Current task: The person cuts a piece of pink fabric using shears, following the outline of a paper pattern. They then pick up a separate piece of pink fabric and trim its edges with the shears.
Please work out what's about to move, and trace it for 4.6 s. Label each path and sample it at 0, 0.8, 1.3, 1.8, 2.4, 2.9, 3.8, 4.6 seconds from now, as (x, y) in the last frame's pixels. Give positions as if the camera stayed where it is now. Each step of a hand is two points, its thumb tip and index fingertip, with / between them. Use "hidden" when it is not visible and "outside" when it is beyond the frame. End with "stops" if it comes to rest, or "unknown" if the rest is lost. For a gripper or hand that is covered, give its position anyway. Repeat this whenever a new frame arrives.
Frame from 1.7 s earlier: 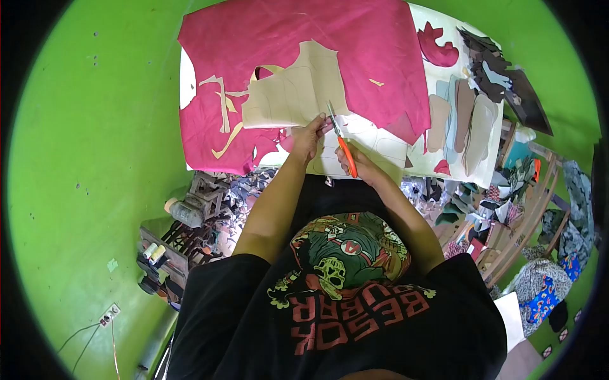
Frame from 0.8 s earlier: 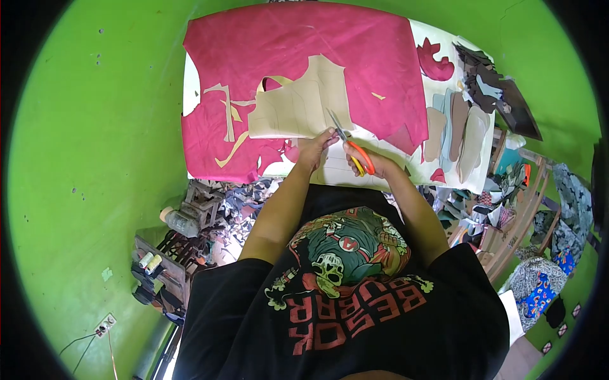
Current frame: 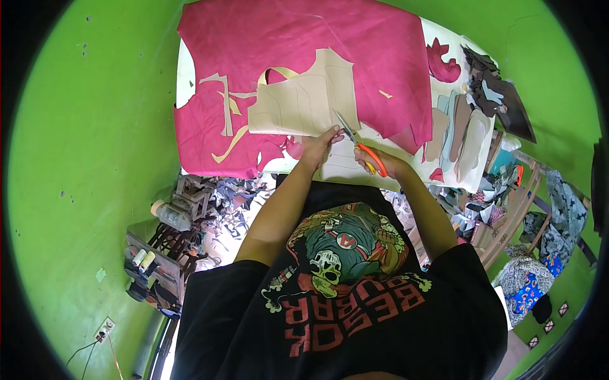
orange and yellow handled shears: (360, 145) (358, 145) (355, 143) (352, 156) (343, 152) (341, 150) (343, 147) (344, 142)
right hand: (353, 150)/(361, 162) (353, 154)/(363, 161) (351, 148)/(351, 149) (349, 165)/(350, 173) (342, 153)/(335, 166) (341, 154)/(332, 163) (340, 148)/(337, 164) (344, 136)/(341, 158)

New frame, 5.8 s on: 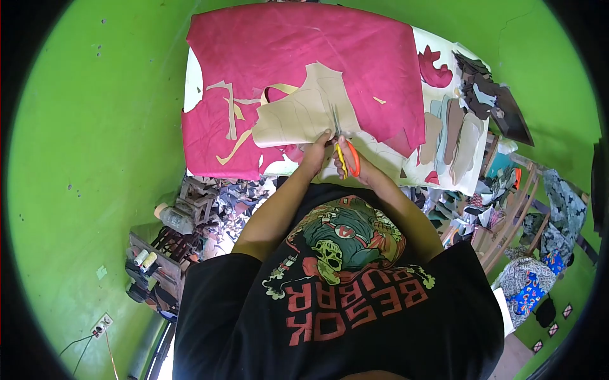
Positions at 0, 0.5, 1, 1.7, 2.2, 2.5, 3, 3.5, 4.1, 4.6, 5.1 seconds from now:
orange and yellow handled shears: (342, 142) (341, 143) (341, 142) (343, 156) (342, 153) (341, 153) (339, 149) (341, 144) (343, 138) (348, 131) (349, 135)
left hand: (327, 129)/(334, 132) (328, 131)/(338, 133) (329, 135)/(333, 131) (324, 124)/(314, 118) (325, 130)/(316, 124) (328, 131)/(314, 125) (329, 132)/(313, 127) (331, 135)/(322, 129) (331, 131)/(323, 124) (334, 131)/(329, 124) (331, 153)/(328, 167)
right hand: (343, 134)/(337, 155) (342, 138)/(335, 159) (343, 136)/(338, 159) (344, 152)/(337, 172) (338, 150)/(337, 173) (337, 150)/(337, 174) (335, 145)/(336, 170) (338, 139)/(336, 162) (341, 132)/(336, 155) (349, 124)/(341, 149) (344, 133)/(344, 155)

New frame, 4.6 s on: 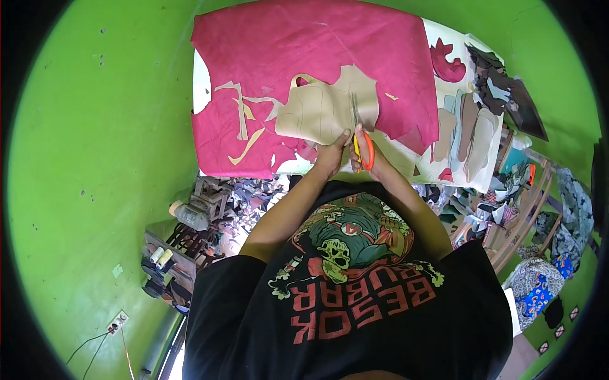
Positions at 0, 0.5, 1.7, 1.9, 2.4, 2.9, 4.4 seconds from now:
orange and yellow handled shears: (360, 131) (361, 135) (359, 129) (361, 130) (376, 143) (375, 144) (374, 150)
beige sheet with traced outlines: (327, 110) (328, 112) (335, 111) (334, 109) (337, 121) (335, 126) (332, 131)
left hand: (345, 130)/(340, 122) (343, 154)/(339, 168) (344, 89)/(322, 81) (344, 86)/(332, 82) (343, 116)/(346, 93) (340, 123)/(340, 94) (339, 130)/(342, 95)
right hand: (360, 124)/(353, 149) (355, 134)/(357, 155) (355, 125)/(352, 144) (359, 127)/(354, 147) (381, 146)/(374, 160) (373, 153)/(381, 162) (370, 163)/(381, 165)

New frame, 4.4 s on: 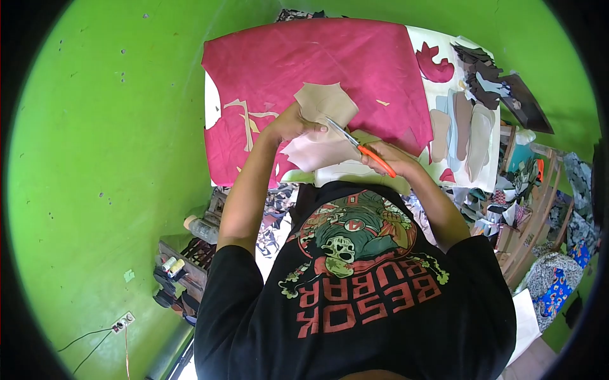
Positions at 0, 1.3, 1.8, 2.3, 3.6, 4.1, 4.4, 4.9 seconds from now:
right hand: (357, 159)/(370, 162) (355, 160)/(369, 164) (360, 152)/(368, 164) (364, 153)/(362, 169) (363, 156)/(367, 170) (361, 157)/(357, 171) stops

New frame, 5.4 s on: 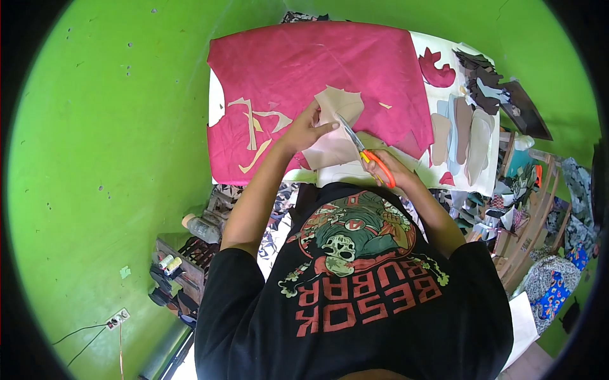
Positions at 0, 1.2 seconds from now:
left hand: (339, 127)/(335, 97) (344, 137)/(349, 104)

